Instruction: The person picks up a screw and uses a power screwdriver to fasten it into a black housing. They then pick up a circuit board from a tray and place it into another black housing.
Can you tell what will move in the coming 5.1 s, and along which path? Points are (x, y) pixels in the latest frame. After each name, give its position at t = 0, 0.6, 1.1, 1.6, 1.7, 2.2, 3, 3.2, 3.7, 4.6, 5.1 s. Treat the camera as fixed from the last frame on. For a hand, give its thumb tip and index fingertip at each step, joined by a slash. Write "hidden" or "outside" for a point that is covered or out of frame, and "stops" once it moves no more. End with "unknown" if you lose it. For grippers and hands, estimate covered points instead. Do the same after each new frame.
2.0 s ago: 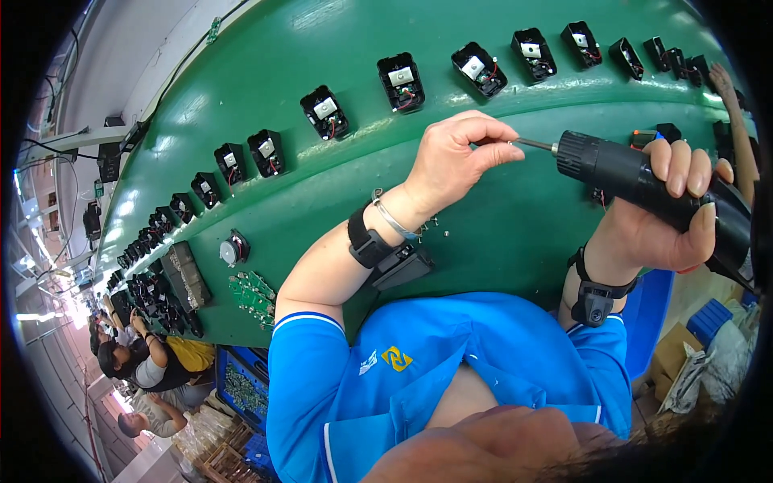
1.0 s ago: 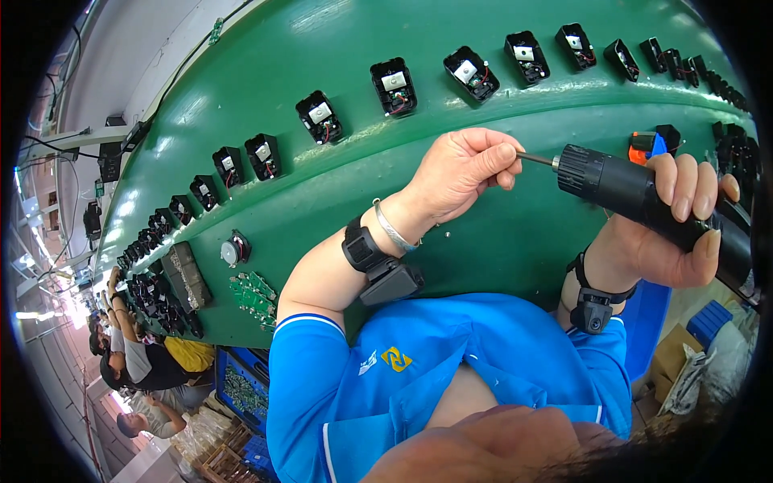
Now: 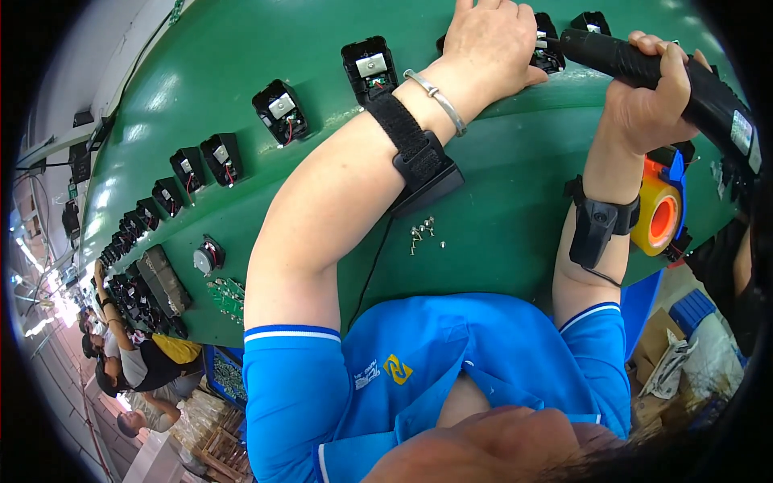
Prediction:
black power screwdriver: (664, 80) (655, 72) (635, 53) (647, 224) (654, 256) (675, 260) (572, 167) (571, 165) (526, 241) (487, 282) (487, 282)
green circuit board: hidden hidden hidden hidden hidden (262, 333) (262, 333) (262, 333) (245, 326) (220, 242) (213, 241)
left hand: (541, 73)/(528, 25) (534, 74)/(523, 27) (518, 70)/(510, 27) (485, 135)/(483, 73) (452, 201)/(448, 144) (358, 302)/(332, 276) (288, 325)/(228, 310) (297, 320)/(233, 315) (266, 323)/(220, 314) (251, 262)/(191, 234) (237, 266)/(191, 212)
right hand: (667, 52)/(693, 55) (655, 48)/(679, 45) (610, 25)/(636, 12) (666, 232)/(675, 177) (685, 260)/(690, 212) (679, 194)/(662, 173) (548, 147)/(571, 126) (545, 148)/(571, 118) (513, 184)/(523, 137) (258, 250)/(254, 224) (245, 235)/(232, 217)

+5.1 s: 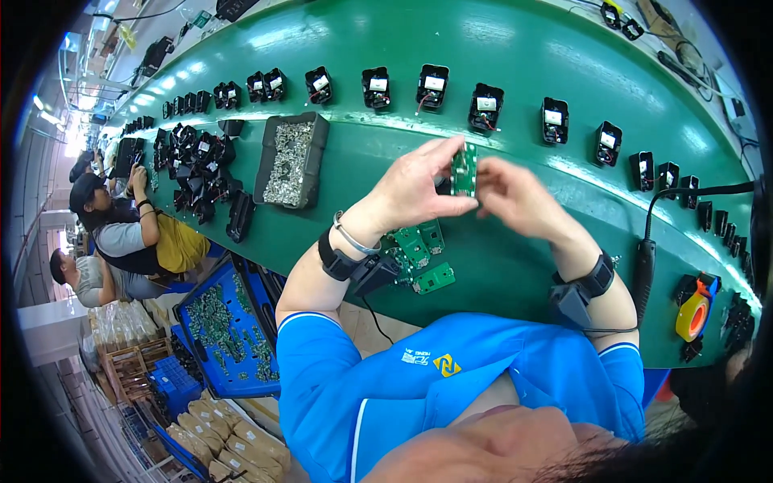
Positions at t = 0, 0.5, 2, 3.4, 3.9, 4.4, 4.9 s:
green circuit board: (464, 170) (474, 121) (479, 108) (477, 101) (470, 99) (460, 89) (460, 89)
green circuit board: (412, 246) (412, 246) (412, 246) (412, 246) (412, 246) (412, 246) (433, 261)
left hand: (471, 204)/(465, 135) (480, 150)/(470, 96) (470, 132)/(484, 87) (473, 129)/(477, 83) (462, 94)/(459, 74) (422, 174)/(420, 156) (431, 252)/(425, 238)
right hand: (484, 189)/(476, 169) (484, 130)/(484, 121) (505, 121)/(502, 96) (487, 102)/(490, 85) (483, 103)/(485, 86) (492, 110)/(504, 90) (504, 210)/(497, 189)

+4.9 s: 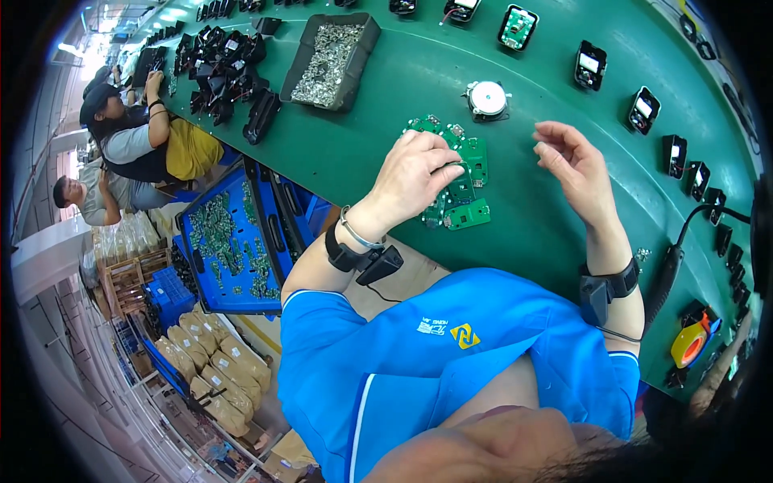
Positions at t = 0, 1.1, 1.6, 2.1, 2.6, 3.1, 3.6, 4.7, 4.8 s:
green circuit board: (459, 184) (570, 186) (569, 167) (574, 76) (582, 70) (583, 66) (585, 71) (573, 50) (572, 50)
left hand: (458, 175)/(455, 159) (545, 195)/(587, 155) (549, 189)/(585, 134) (563, 104)/(586, 41) (571, 94)/(583, 29) (571, 92)/(585, 32) (567, 92)/(589, 37) (559, 67)/(577, 28) (557, 67)/(575, 27)
right hand: (543, 148)/(538, 127) (569, 167)/(554, 167) (581, 152)/(574, 123) (582, 90)/(587, 73) (579, 88)/(580, 78) (582, 86)/(586, 73) (598, 83)/(599, 67) (578, 51)/(580, 44) (577, 50)/(578, 43)

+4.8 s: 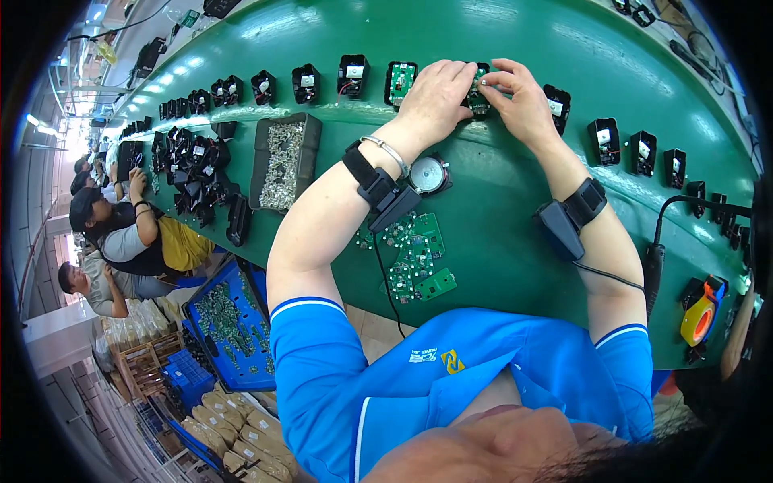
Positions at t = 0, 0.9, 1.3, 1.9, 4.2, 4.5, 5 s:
green circuit board: (477, 92) (470, 88) (467, 82) (459, 81) (414, 84) stops
green circuit board: (429, 234) (429, 234) (429, 234) (429, 234) (429, 234) (421, 226) (443, 221)
left hand: (471, 112)/(476, 66) (461, 107)/(471, 63) (462, 108)/(466, 60) (452, 106)/(455, 61) (422, 258)/(415, 208) (420, 255)/(413, 218) (446, 226)/(431, 224)
right hand: (485, 87)/(486, 79) (478, 81)/(478, 73) (476, 89)/(478, 59) (468, 84)/(470, 61) (470, 143)/(469, 121) (473, 200)/(470, 185) (464, 210)/(443, 199)

